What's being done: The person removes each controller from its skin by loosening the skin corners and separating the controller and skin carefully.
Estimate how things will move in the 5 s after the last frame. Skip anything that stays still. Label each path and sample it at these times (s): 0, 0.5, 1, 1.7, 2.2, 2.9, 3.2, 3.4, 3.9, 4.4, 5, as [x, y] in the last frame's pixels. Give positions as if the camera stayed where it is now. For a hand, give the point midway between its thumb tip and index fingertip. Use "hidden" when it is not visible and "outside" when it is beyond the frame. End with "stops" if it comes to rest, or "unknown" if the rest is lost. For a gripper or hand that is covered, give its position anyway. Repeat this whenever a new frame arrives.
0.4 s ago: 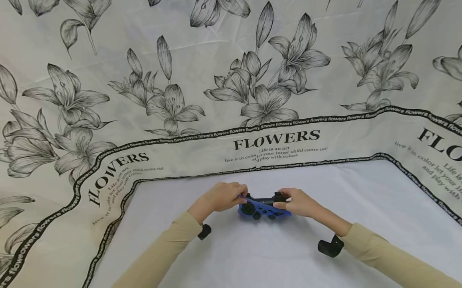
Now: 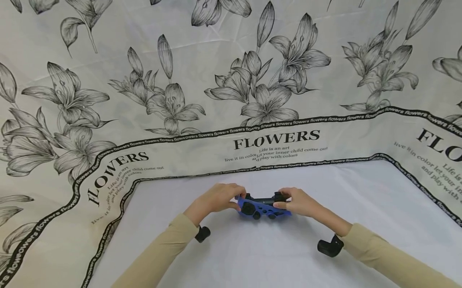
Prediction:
left hand: [249, 204] [248, 208] [247, 208] [245, 210] [243, 213] [243, 216] [245, 217] [246, 215] [242, 212] [246, 207] [257, 200]

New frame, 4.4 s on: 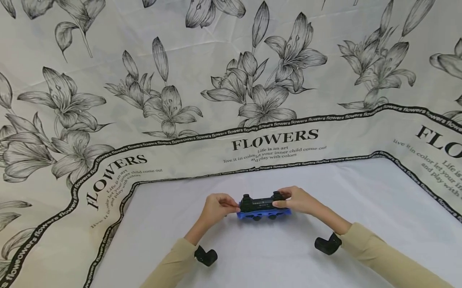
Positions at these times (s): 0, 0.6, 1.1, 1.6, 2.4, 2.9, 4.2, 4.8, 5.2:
left hand: [245, 207] [256, 200] [255, 200] [254, 199] [253, 193] stops

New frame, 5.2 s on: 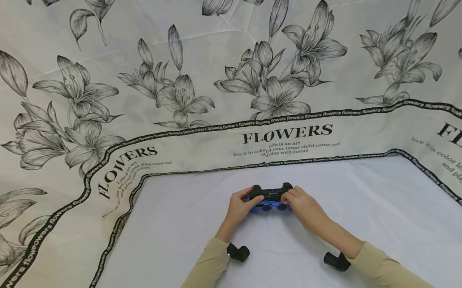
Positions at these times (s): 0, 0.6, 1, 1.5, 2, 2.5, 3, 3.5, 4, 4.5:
blue silicone controller skin: [271, 205] [271, 206] [271, 204] [270, 204] [269, 206] [268, 204] [269, 203] [269, 204] [263, 203] [262, 203]
right hand: [290, 201] [290, 206] [289, 203] [289, 205] [290, 207] [290, 209] [291, 206] [285, 205] [275, 204] [276, 203]

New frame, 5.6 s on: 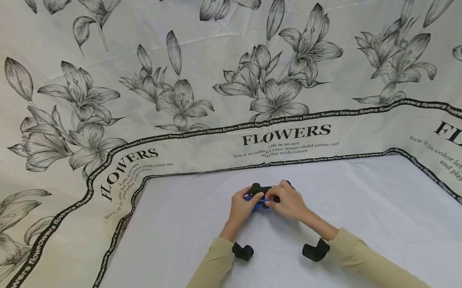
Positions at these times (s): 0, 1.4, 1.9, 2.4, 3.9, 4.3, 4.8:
black game controller: [265, 192] [269, 195] [271, 196] stops
blue silicone controller skin: [261, 202] [261, 207] [264, 208] [274, 207] stops
left hand: [266, 188] [266, 189] [262, 194] [259, 198] [256, 201] stops
right hand: [273, 201] [276, 210] [281, 210] [301, 192] [303, 199] stops

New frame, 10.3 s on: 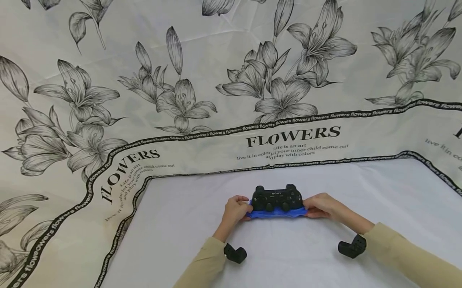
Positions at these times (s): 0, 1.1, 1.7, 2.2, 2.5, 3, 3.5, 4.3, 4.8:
blue silicone controller skin: [278, 213] [278, 213] [277, 210] [277, 212] [277, 211] [276, 211] [277, 212] [278, 205] [279, 203]

